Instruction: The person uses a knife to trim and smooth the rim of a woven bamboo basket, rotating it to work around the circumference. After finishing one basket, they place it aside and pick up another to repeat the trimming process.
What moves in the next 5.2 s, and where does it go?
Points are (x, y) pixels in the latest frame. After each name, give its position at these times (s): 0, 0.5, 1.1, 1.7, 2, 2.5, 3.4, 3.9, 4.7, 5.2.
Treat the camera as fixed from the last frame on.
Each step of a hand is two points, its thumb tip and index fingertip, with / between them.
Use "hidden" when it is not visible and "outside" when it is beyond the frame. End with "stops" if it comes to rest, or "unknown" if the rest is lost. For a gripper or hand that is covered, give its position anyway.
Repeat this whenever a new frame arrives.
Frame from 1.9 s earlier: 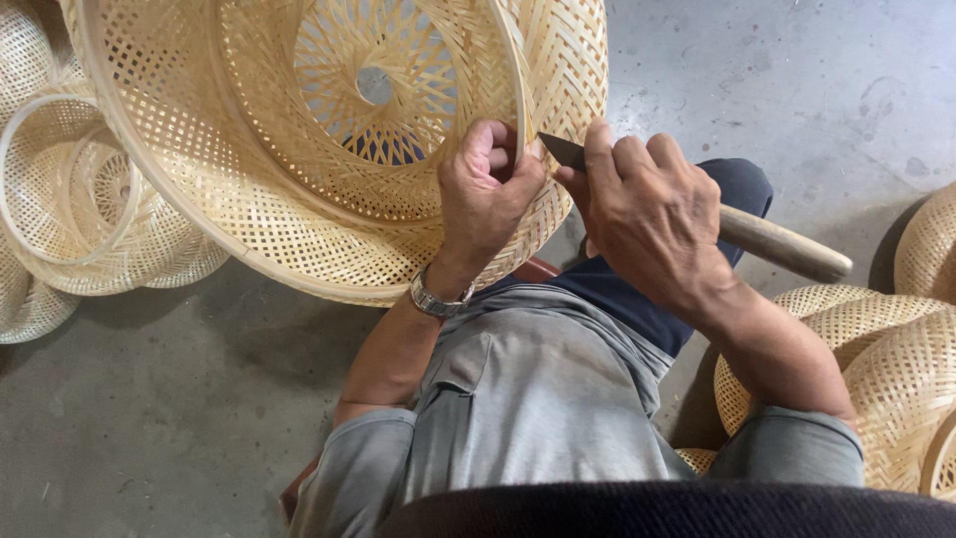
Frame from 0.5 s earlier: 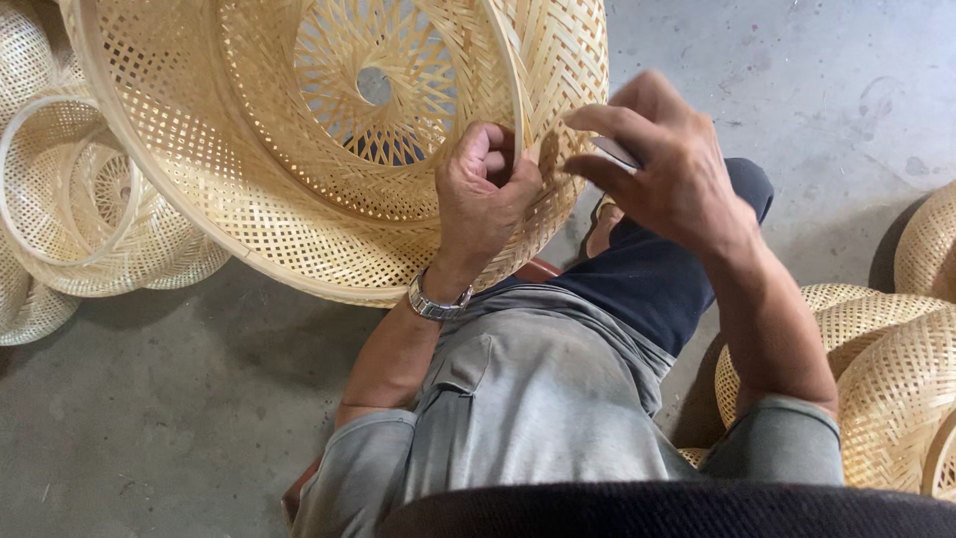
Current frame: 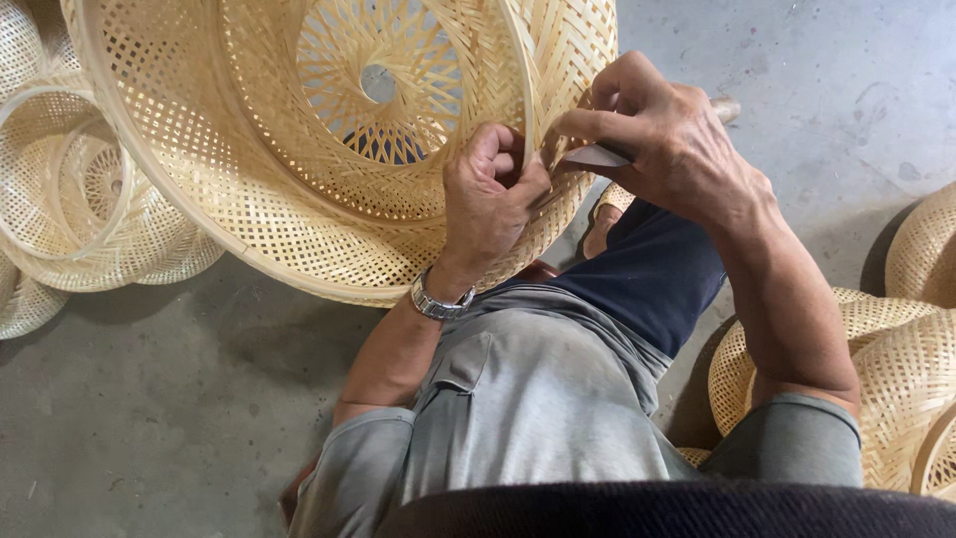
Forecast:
woven bamboo basket: (347, 120) (341, 111) (368, 97) (447, 130) (432, 148) (422, 166) (413, 171) (411, 171) (398, 170) (406, 166)
wooden-handled knife: (642, 140) (631, 152) (633, 149) (652, 141) (664, 144) (650, 128) (647, 141) (645, 148) (645, 169) (654, 177)
left hand: (543, 159)/(535, 149) (535, 160)/(531, 124) (536, 150)/(530, 130) (553, 148)/(548, 135) (551, 155)/(546, 143) (551, 163)/(543, 155) (550, 164)/(540, 157) (543, 165)/(537, 152) (542, 175)/(534, 160) (542, 171)/(539, 141)
right hand: (569, 172)/(557, 127) (558, 169)/(563, 120) (562, 179)/(550, 139) (578, 189)/(580, 154) (588, 191)/(585, 135) (587, 186)/(570, 135) (578, 191)/(564, 151) (574, 194)/(565, 132) (576, 190)/(553, 161) (568, 204)/(557, 157)

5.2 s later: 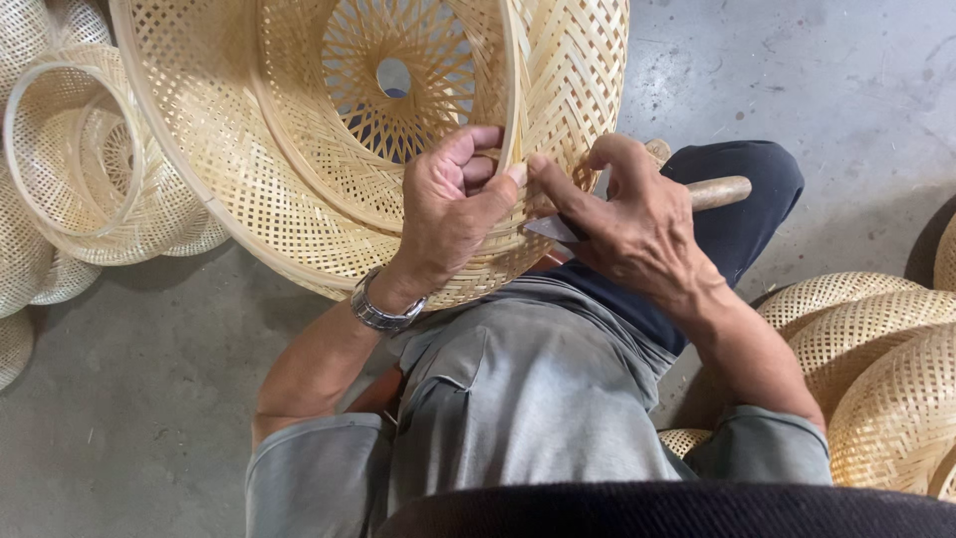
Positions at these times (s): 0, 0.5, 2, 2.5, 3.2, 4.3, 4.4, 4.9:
woven bamboo basket: (373, 127) (384, 121) (391, 122) (394, 116) (405, 127) (390, 29) (386, 25) outside
wooden-handled knife: (635, 211) (628, 211) (643, 176) (644, 170) (622, 263) (633, 216) (632, 214) (640, 130)
left hand: (517, 171)/(523, 142) (526, 168)/(519, 169) (538, 177)/(531, 169) (540, 184)/(518, 171) (528, 33)/(563, 38) outside outside outside
right hand: (542, 222)/(536, 163) (545, 229)/(552, 163) (589, 183)/(628, 78) (585, 186)/(614, 88) (575, 253)/(616, 186) (595, 180)/(636, 114) (591, 178)/(630, 109) (595, 96)/(648, 21)

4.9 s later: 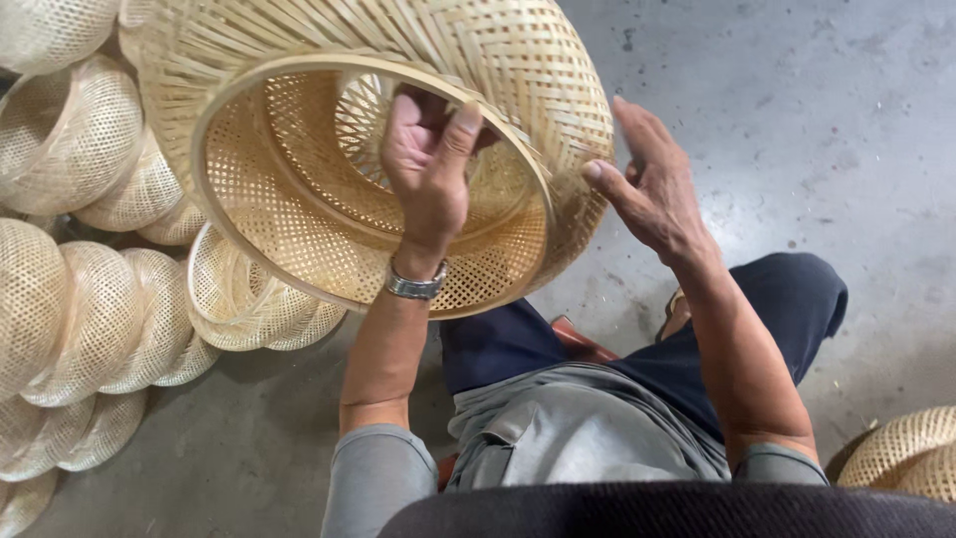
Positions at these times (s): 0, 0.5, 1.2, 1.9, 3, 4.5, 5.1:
woven bamboo basket: (373, 127) (369, 133) (344, 193) (372, 184) (354, 147) stops
wooden-handled knife: (633, 172) (624, 169) (647, 309) (623, 231) (584, 202) (589, 219) (592, 217)
left hand: (467, 111)/(461, 97) (472, 148)/(481, 141) (368, 119)/(373, 105) (393, 138)/(381, 116) (393, 141)/(365, 110) (375, 140)/(338, 101) (379, 138)/(355, 107)
right hand: (585, 165)/(608, 93) (562, 170)/(609, 65) (637, 254)/(616, 256) (600, 222)/(603, 221) (535, 185)/(548, 155) (544, 205)/(556, 169) (540, 209)/(544, 147)

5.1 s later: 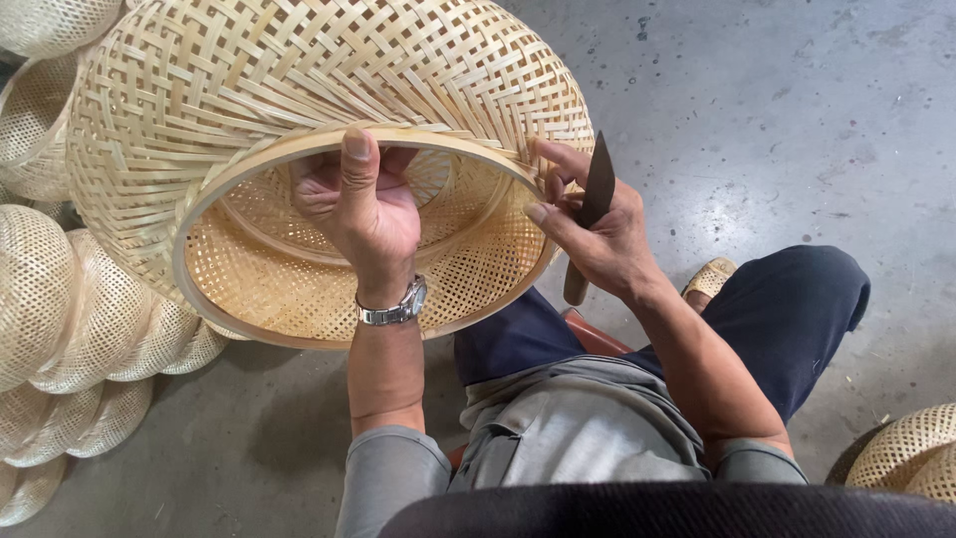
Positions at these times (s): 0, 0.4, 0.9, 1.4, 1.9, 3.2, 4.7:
woven bamboo basket: (329, 152) (324, 158) (318, 162) stops
wooden-handled knife: (589, 217) (585, 198) (623, 184) (610, 167) (570, 158) (615, 175) (546, 156)
left hand: (355, 136)/(333, 105) (366, 143)/(346, 113) (393, 139)/(383, 122) (395, 142)/(383, 126) (399, 143)/(386, 126) (392, 146)/(382, 132) (396, 146)/(383, 125)
right hand: (534, 208)/(537, 143) (559, 198)/(556, 132) (516, 175)/(542, 118) (500, 151)/(550, 152) (492, 145)/(545, 176) (510, 156)/(540, 116) (474, 147)/(529, 176)

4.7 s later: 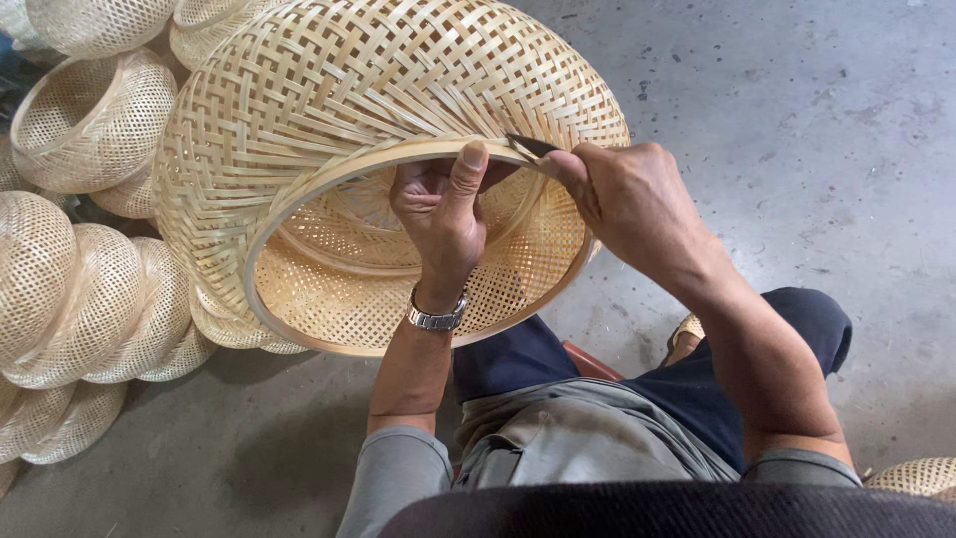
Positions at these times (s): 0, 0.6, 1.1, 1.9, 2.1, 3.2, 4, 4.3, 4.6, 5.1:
woven bamboo basket: (388, 161) (393, 159) (394, 158) (397, 159) (401, 157) (394, 160) (407, 160) (439, 143) (422, 134) (430, 139)
wooden-handled knife: (605, 176) (605, 169) (597, 157) (601, 156) (608, 159) (630, 171) (643, 130) (678, 144) (670, 171) (673, 219)
left hand: (472, 154)/(459, 133) (471, 154)/(458, 130) (469, 152)/(459, 133) (470, 157)/(462, 146) (472, 153)/(464, 145) (474, 155)/(465, 144) (471, 167)/(463, 142) (417, 88)/(431, 86) (461, 93)/(465, 81) (481, 125)/(475, 108)
right hand: (543, 162)/(582, 193) (547, 144)/(571, 178) (538, 140)/(575, 162) (551, 161)/(565, 166) (552, 160)/(579, 165) (548, 159)/(551, 110) (574, 193)/(609, 37) (602, 168)/(660, 57) (660, 159)/(675, 121) (610, 182)/(624, 132)

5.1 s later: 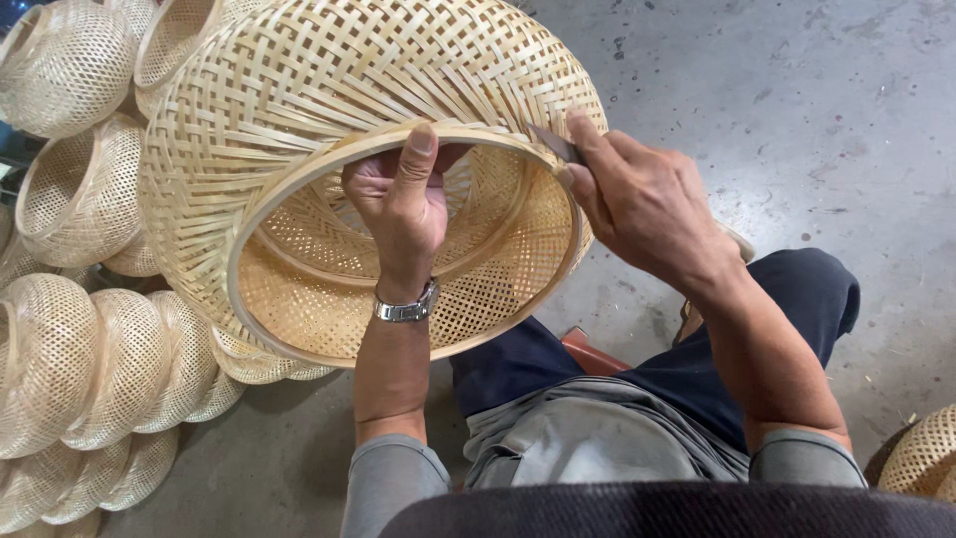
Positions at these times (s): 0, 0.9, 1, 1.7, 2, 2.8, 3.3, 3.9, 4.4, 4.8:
wooden-handled knife: (642, 191) (617, 180) (617, 182) (685, 174) (610, 164) (620, 140) (612, 137) (595, 121) (577, 110) (564, 110)
left hand: (421, 137)/(412, 121) (437, 140)/(430, 120) (438, 139)/(430, 118) (431, 141)/(425, 129) (437, 142)/(437, 131) (495, 146)/(491, 135) (517, 152)/(490, 133) (529, 143)/(505, 126) (532, 144)/(511, 123) (539, 143)/(517, 125)
right hand: (569, 166)/(576, 111) (571, 157)/(599, 186) (570, 151)/(598, 181) (583, 162)/(595, 152) (552, 144)/(564, 137) (529, 142)/(560, 39) (533, 146)/(562, 44) (540, 119)/(551, 25) (519, 122)/(538, 25) (526, 121)/(536, 20)

